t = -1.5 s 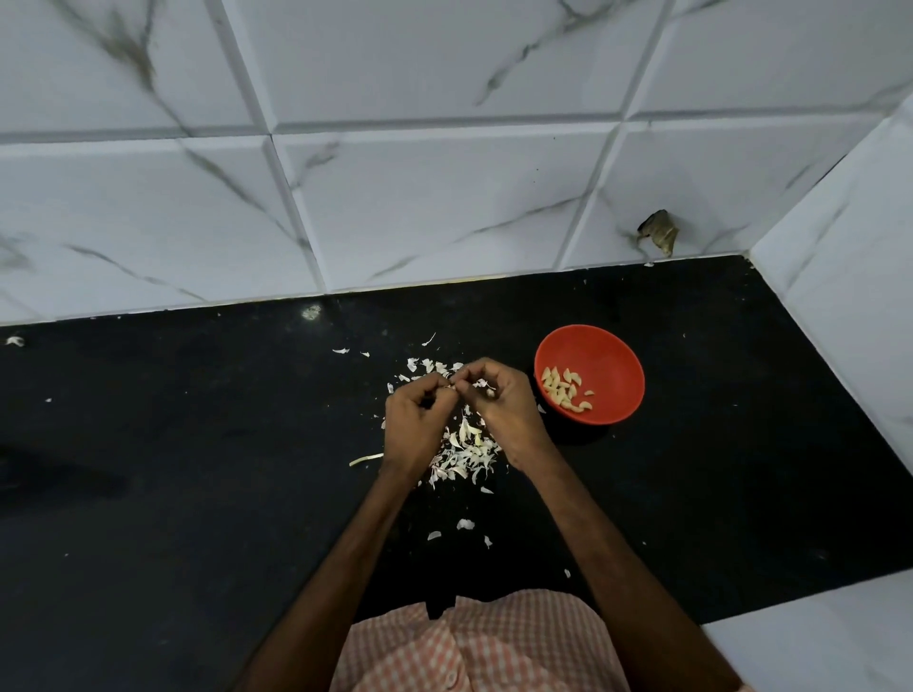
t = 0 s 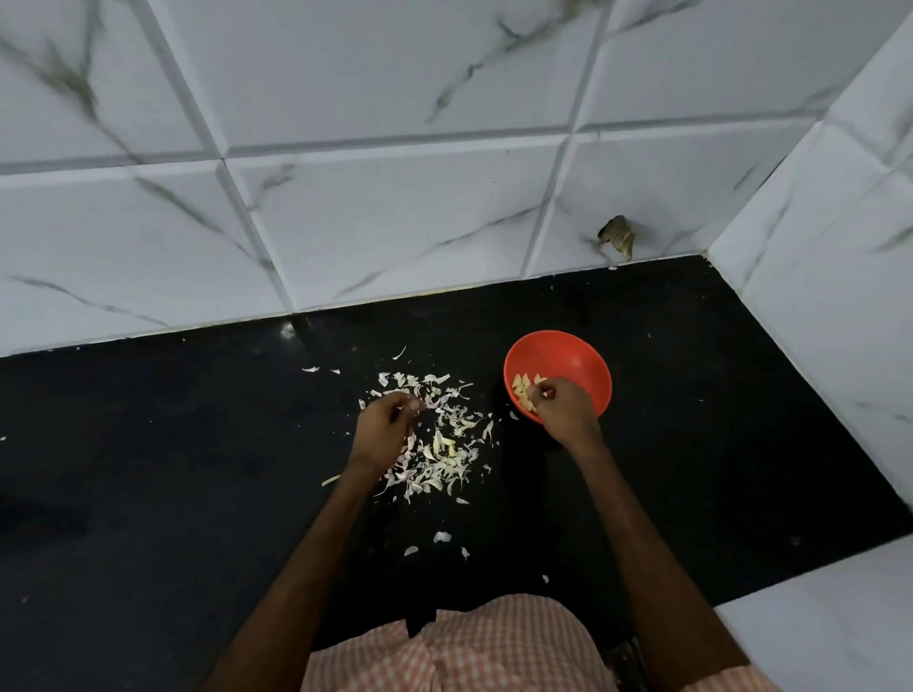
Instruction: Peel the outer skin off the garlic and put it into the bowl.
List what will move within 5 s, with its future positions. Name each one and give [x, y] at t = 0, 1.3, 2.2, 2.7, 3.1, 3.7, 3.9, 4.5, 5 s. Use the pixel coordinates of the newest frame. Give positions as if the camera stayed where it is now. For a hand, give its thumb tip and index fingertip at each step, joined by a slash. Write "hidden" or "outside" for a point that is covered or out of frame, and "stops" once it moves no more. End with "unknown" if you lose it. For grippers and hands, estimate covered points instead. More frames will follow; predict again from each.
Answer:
garlic clove: hidden [447, 400] [448, 408] [440, 402] [434, 398] [428, 398] [432, 400] [445, 406] hidden
left hand: [412, 400]/[422, 410] [440, 404]/[445, 427] [444, 412]/[441, 437] [433, 404]/[435, 437] [429, 399]/[429, 431] [423, 408]/[421, 438] [416, 409]/[419, 442] [449, 407]/[436, 442] [429, 394]/[444, 429]
right hand: [533, 386]/[536, 389] [453, 404]/[453, 405] [455, 408]/[450, 411] [446, 405]/[448, 396] [441, 394]/[439, 399] [435, 398]/[430, 395] [459, 383]/[455, 382] [457, 402]/[452, 420] [428, 389]/[440, 409]

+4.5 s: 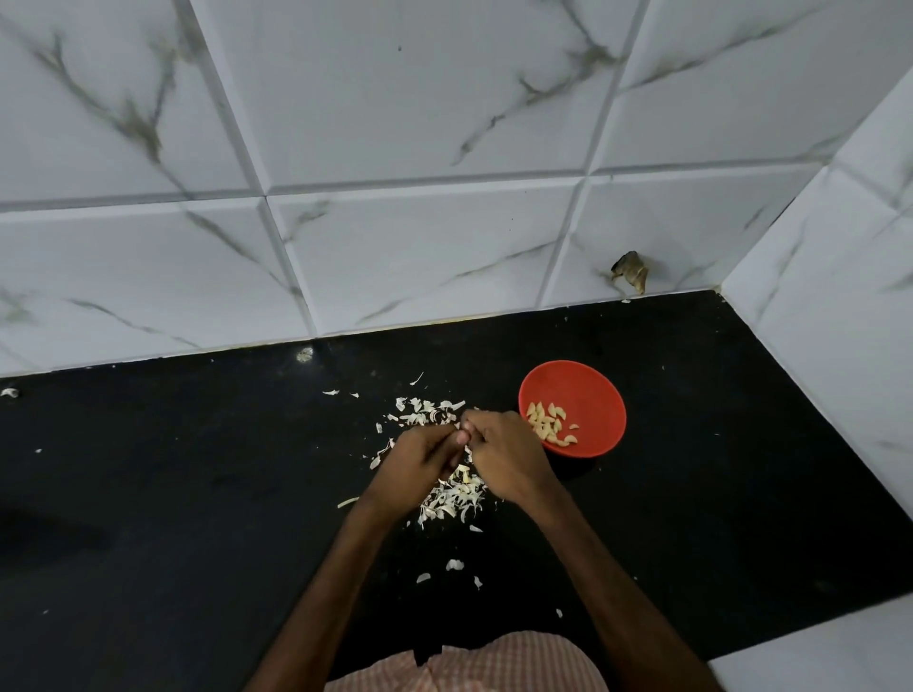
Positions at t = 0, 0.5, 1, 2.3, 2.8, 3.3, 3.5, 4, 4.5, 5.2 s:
garlic clove: [462, 431] hidden hidden [438, 409] [439, 406] [445, 414] [440, 410] [434, 409] [442, 405] [440, 400]
left hand: [467, 432]/[454, 466] [448, 419]/[461, 453] [448, 427]/[466, 459] [435, 409]/[453, 441] [426, 409]/[435, 445] [434, 405]/[443, 441] [426, 402]/[428, 442] [421, 402]/[411, 430] [427, 400]/[427, 438] [445, 407]/[448, 396]
right hand: [474, 428]/[468, 445] [447, 414]/[457, 434] [447, 409]/[456, 438] [443, 402]/[447, 421] [431, 409]/[434, 433] [447, 400]/[444, 439] [442, 394]/[438, 433] [433, 413]/[438, 410] [449, 388]/[443, 411] [446, 403]/[451, 419]

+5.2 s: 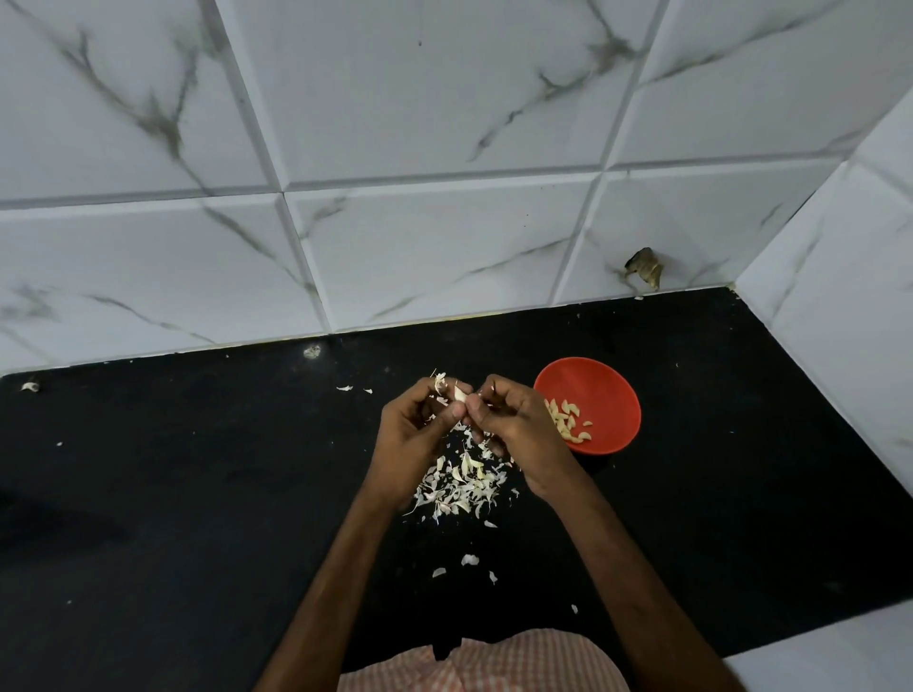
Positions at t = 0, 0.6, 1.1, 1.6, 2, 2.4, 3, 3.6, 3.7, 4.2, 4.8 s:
garlic clove: [459, 395] hidden hidden hidden [440, 390] [452, 409] [584, 423] [588, 400] stops
pile of garlic skins: [462, 474] [462, 474] [462, 474] [462, 474] [462, 474] [462, 474] [462, 474] [446, 450] [446, 446] [440, 447] [432, 442]
left hand: [465, 402]/[468, 391] [443, 393]/[456, 399] [440, 395]/[455, 386] [409, 381]/[435, 418] [432, 398]/[451, 384] [447, 403]/[457, 397] [485, 424]/[490, 417] [445, 495]/[444, 478] [441, 483]/[441, 474] [408, 454]/[406, 441] [355, 434]/[365, 438]
right hand: [465, 398]/[471, 414] [467, 391]/[472, 392] [475, 391]/[468, 384] [466, 395]/[453, 393] [455, 405]/[450, 392] [458, 402]/[459, 392] [588, 397]/[582, 394] [463, 472]/[467, 432] [450, 484]/[450, 444] [410, 514]/[430, 451] [423, 457]/[420, 435]

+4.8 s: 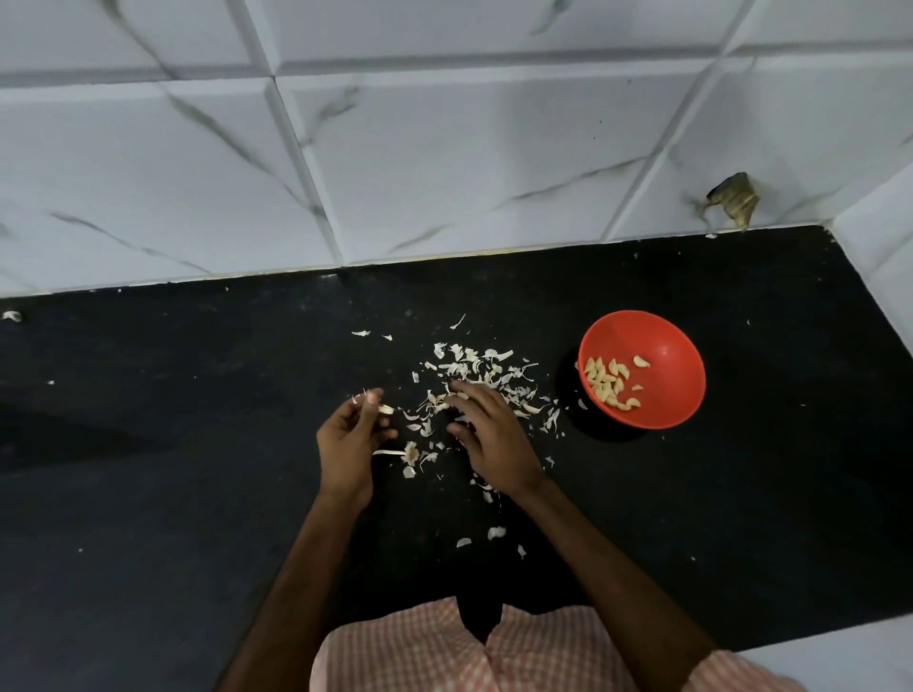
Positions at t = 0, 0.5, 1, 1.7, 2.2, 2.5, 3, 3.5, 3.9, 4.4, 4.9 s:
garlic clove: [385, 410] [383, 431] [413, 380] [414, 420] hidden hidden hidden [441, 353] hidden hidden hidden
pile of garlic skins: [459, 404] [477, 412] [481, 417] [488, 448] [507, 445] [517, 442] [521, 439] [498, 435] [479, 428] [484, 427] [496, 438]
left hand: [373, 395]/[385, 398] [369, 416]/[376, 430] [399, 363]/[415, 373] [397, 389]/[420, 418] [486, 448]/[474, 456] [483, 457]/[481, 432] [504, 453]/[485, 430] [433, 343]/[442, 353] [460, 395]/[475, 408] [391, 382]/[404, 385] [401, 403]/[408, 407]
right hand: [449, 421]/[447, 395] [477, 464]/[448, 448] [495, 420]/[481, 409] [509, 441]/[497, 426] [519, 450]/[511, 433] [523, 463]/[521, 439] [528, 462]/[522, 454] [488, 500]/[495, 443] [476, 436]/[495, 388] [473, 436]/[471, 427] [533, 432]/[546, 401]

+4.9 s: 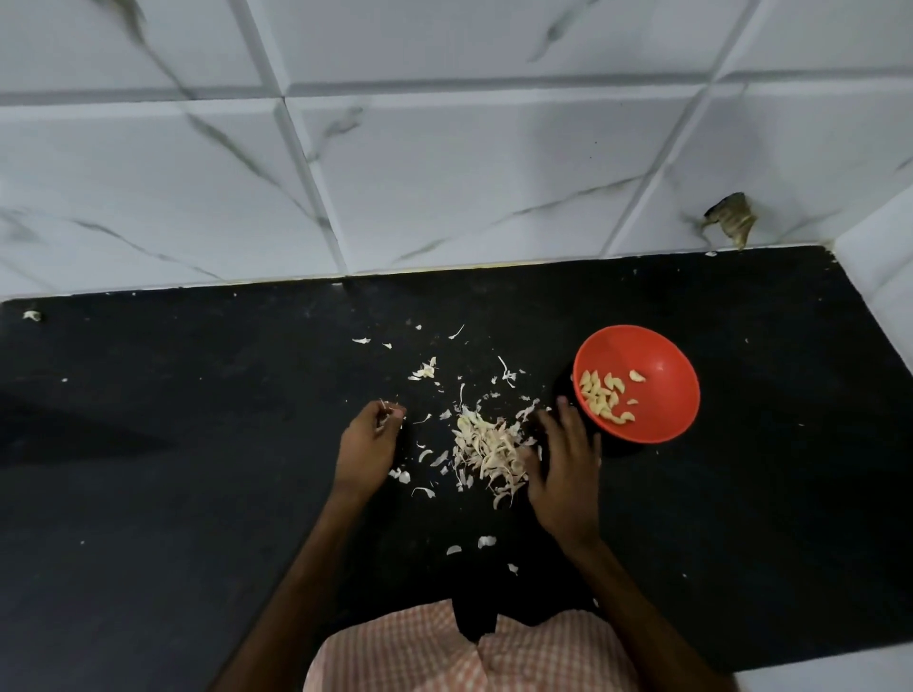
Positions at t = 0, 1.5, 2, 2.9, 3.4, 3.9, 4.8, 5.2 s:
garlic clove: hidden hidden hidden [479, 404] [488, 413] [493, 399] [498, 402] [501, 403]
pile of garlic skins: [488, 447] [484, 449] [483, 442] [498, 477] stops
left hand: [396, 409]/[404, 413] [455, 524]/[442, 481] [469, 441]/[458, 439] [473, 401]/[489, 412] [480, 386]/[485, 438] [483, 390]/[490, 430] [499, 389]/[502, 442] [498, 394]/[500, 426]
right hand: [526, 442]/[540, 412] [462, 566]/[465, 504] [496, 461]/[480, 449] [481, 412]/[488, 411] [494, 408]/[494, 415] [500, 404]/[505, 422] [498, 390]/[508, 427] [508, 376]/[499, 426]

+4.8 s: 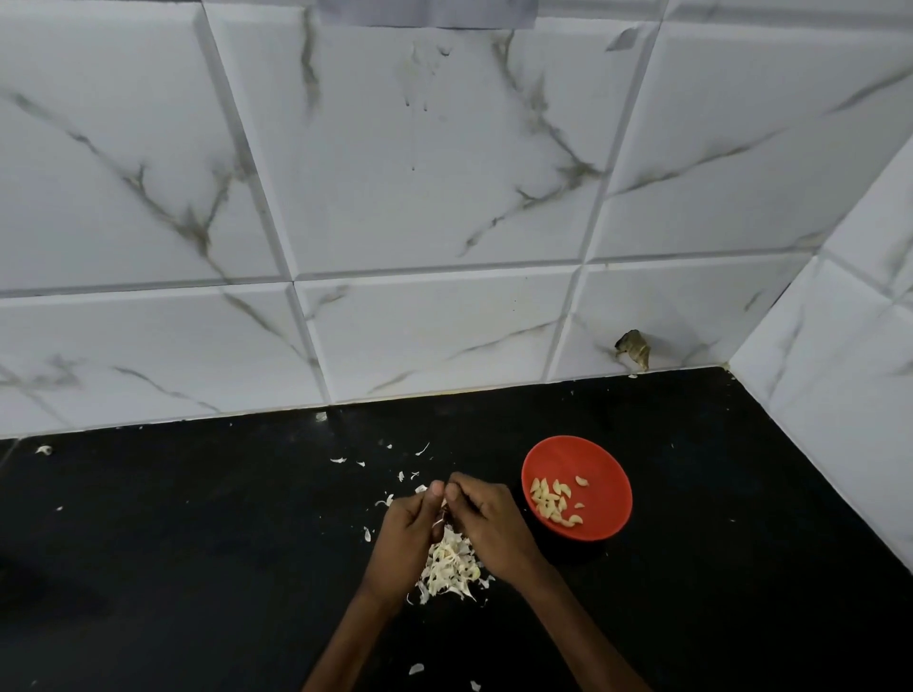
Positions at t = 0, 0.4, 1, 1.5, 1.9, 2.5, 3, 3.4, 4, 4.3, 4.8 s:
left hand: [441, 480]/[446, 529] [439, 483]/[443, 513] [427, 479]/[438, 515] [425, 486]/[445, 515] [431, 486]/[444, 515] [425, 502]/[424, 534] [437, 526]/[443, 541] [430, 507]/[414, 543] [437, 487]/[431, 508] [433, 474]/[427, 527] [439, 492]/[435, 503]
right hand: [441, 482]/[450, 514] [448, 470]/[441, 512] [438, 482]/[433, 480] [438, 487]/[439, 496] [438, 474]/[445, 518] [450, 515]/[443, 507] [459, 493]/[452, 487] [458, 493]/[452, 492] [446, 500]/[451, 513] [443, 497]/[445, 508] [444, 482]/[441, 501]

